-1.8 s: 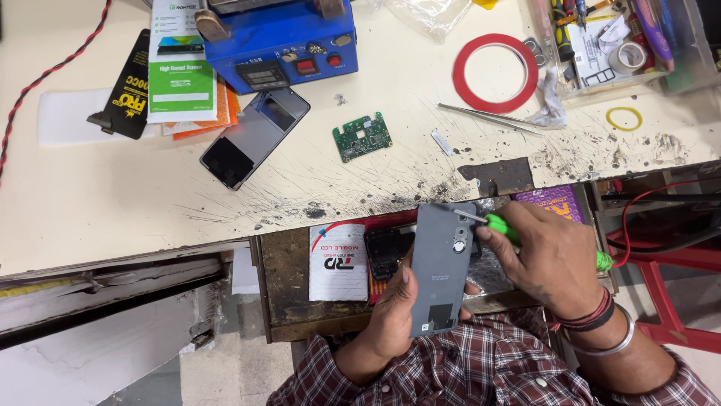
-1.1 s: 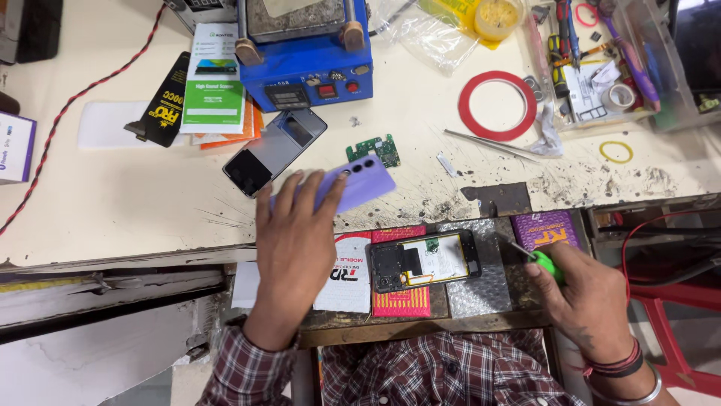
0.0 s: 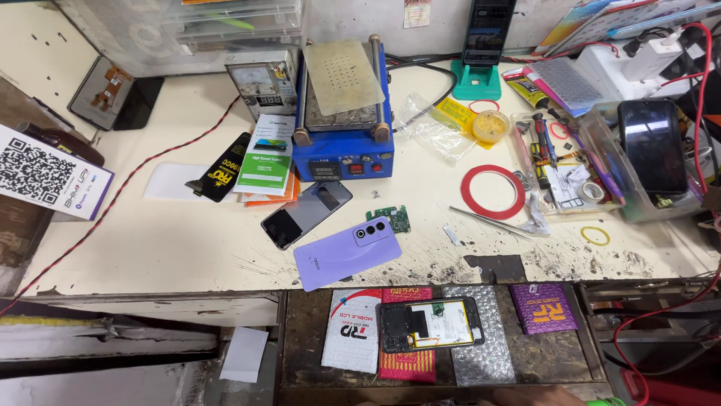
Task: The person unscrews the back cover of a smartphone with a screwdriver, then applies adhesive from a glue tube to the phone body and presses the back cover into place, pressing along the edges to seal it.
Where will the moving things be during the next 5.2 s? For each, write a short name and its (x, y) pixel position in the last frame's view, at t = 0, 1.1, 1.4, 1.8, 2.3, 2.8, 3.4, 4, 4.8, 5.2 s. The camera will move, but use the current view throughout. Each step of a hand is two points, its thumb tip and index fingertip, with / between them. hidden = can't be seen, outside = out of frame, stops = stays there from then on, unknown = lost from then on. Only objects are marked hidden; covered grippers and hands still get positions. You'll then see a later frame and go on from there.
green electric screwdriver: (603, 401) outside outside outside outside outside outside outside outside (584, 390)
left hand: outside/(412, 398) outside outside outside outside outside outside outside (352, 404)/(356, 398) (351, 353)/(350, 343)
right hand: outside/(484, 399) outside outside outside outside outside outside outside outside/(550, 393) (547, 381)/(564, 378)

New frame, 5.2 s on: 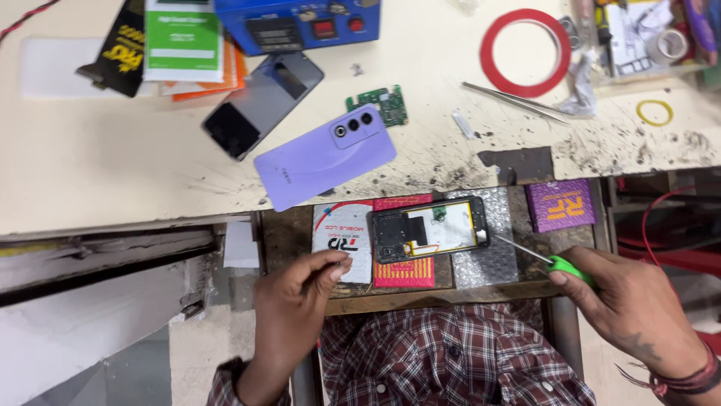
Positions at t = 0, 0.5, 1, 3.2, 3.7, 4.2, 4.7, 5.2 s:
green electric screwdriver: (586, 280) (582, 259) (603, 239) (630, 12) stops
left hand: (342, 268)/(340, 256) (268, 143)/(249, 107) (289, 202)/(283, 185) (285, 193)/(317, 184) (328, 218)/(319, 202) (318, 203)/(318, 188) (312, 206)/(313, 192) (317, 216)/(316, 201)
right hand: (551, 276)/(568, 271) (562, 258)/(569, 249) (585, 239)/(587, 234) unknown

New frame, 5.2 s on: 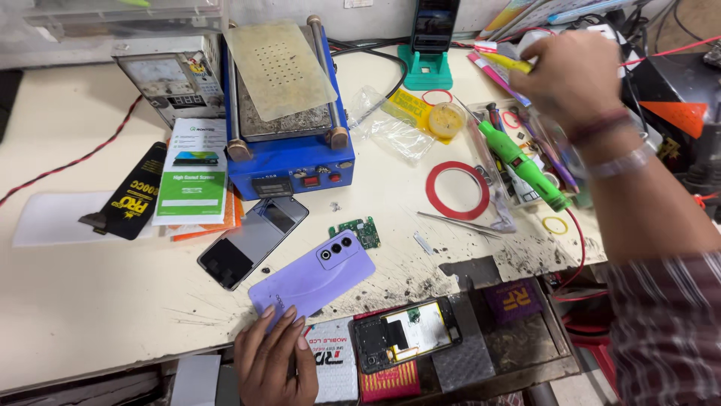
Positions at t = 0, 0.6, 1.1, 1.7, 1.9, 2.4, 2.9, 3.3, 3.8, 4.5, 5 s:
yellow glue tube: (509, 62) (374, 348) (392, 361) (387, 355) (405, 331) (395, 392) (402, 344) (404, 364) (404, 376) (414, 373) (439, 364)
left hand: (300, 338)/(299, 322) (369, 339)/(362, 304) (365, 363)/(363, 325) (392, 369)/(390, 345) (397, 374)/(390, 349) (384, 376)/(394, 366) (412, 372)/(413, 357) (411, 373)/(410, 359) (410, 380)/(413, 364) (435, 380)/(432, 361) (399, 379)/(396, 369)
right hand: (509, 82)/(526, 67) (427, 389)/(429, 355) (435, 349)/(438, 346) (415, 374)/(422, 377) (417, 371)/(424, 378) (423, 391)/(421, 372) (431, 360)/(436, 359) (428, 369)/(424, 358) (437, 397)/(423, 362) (445, 373)/(422, 355) (456, 370)/(441, 341)

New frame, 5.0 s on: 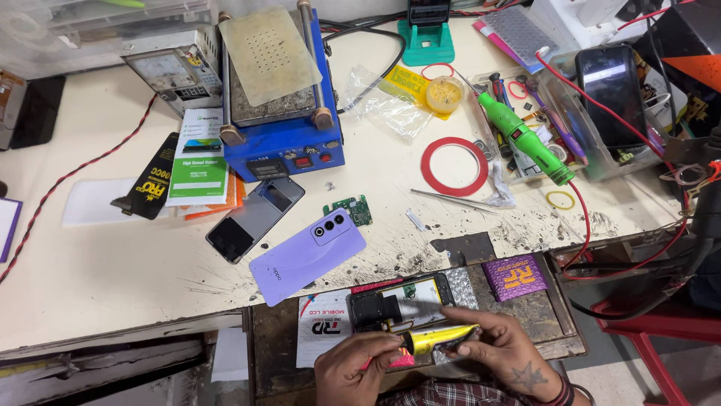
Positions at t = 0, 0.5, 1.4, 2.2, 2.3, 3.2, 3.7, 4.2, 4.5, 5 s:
yellow glue tube: (437, 338) (433, 330) (438, 333) (474, 308) (482, 316) (419, 338) (419, 336) (419, 343) (419, 346) (431, 345)
left hand: (396, 351)/(394, 341) (395, 347)/(390, 335) (378, 362)/(394, 337) (387, 368)/(355, 297) (386, 373)/(357, 299) stops
right hand: (460, 347)/(446, 318) (453, 336)/(442, 316) (461, 337)/(448, 320) (493, 317)/(485, 295) (497, 324)/(488, 303) (441, 340)/(424, 325) (446, 337)/(424, 323) (443, 341)/(423, 328) (448, 343)/(423, 330) (457, 344)/(436, 332)

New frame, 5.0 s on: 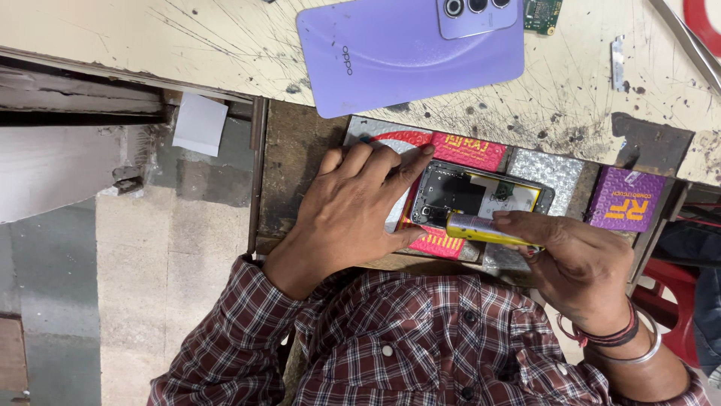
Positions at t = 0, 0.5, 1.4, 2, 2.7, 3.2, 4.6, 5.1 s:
yellow glue tube: (488, 231) (499, 238) (529, 250) (550, 260) (576, 269) (584, 263) (599, 230) (589, 224)
left hand: (419, 241)/(425, 148) (420, 238)/(425, 146) (414, 238)/(424, 153) (409, 237)/(422, 154) (408, 237)/(418, 155) (409, 238)/(415, 158) (405, 238)/(416, 158) (402, 241)/(417, 161)
right hand: (519, 242)/(507, 223) (534, 254)/(520, 231) (558, 260)/(554, 244) (586, 277)/(576, 254) (602, 285)/(603, 264) (605, 279)/(611, 266) (622, 242)/(633, 227) (610, 236)/(622, 224)

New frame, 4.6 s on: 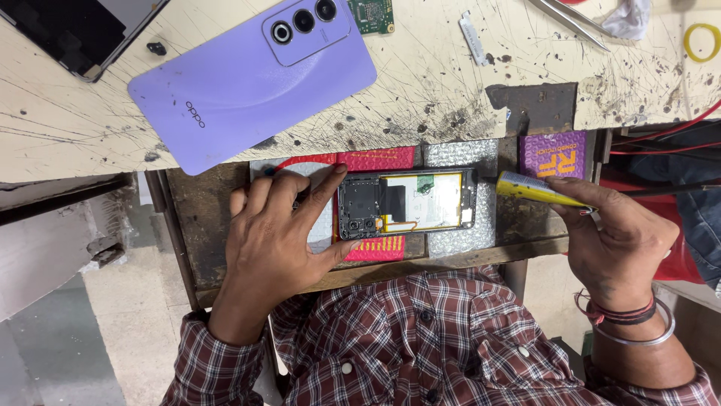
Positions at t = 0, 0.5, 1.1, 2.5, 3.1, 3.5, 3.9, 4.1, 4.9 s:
yellow glue tube: (537, 192) (529, 187) (516, 185) (460, 179) (440, 175) (423, 173) (413, 183) (412, 194) (409, 230)
left hand: (352, 250)/(336, 171) (351, 253)/(338, 174) (351, 252)/(341, 172) (361, 247)/(336, 168) stops
right hand: (562, 198)/(565, 182) (551, 195)/(557, 181) (540, 193)/(542, 178) (486, 184)/(482, 169) (469, 182)/(461, 165) (449, 177)/(443, 162) (437, 186)/(432, 172) (440, 196)/(428, 183) (445, 233)/(423, 221)

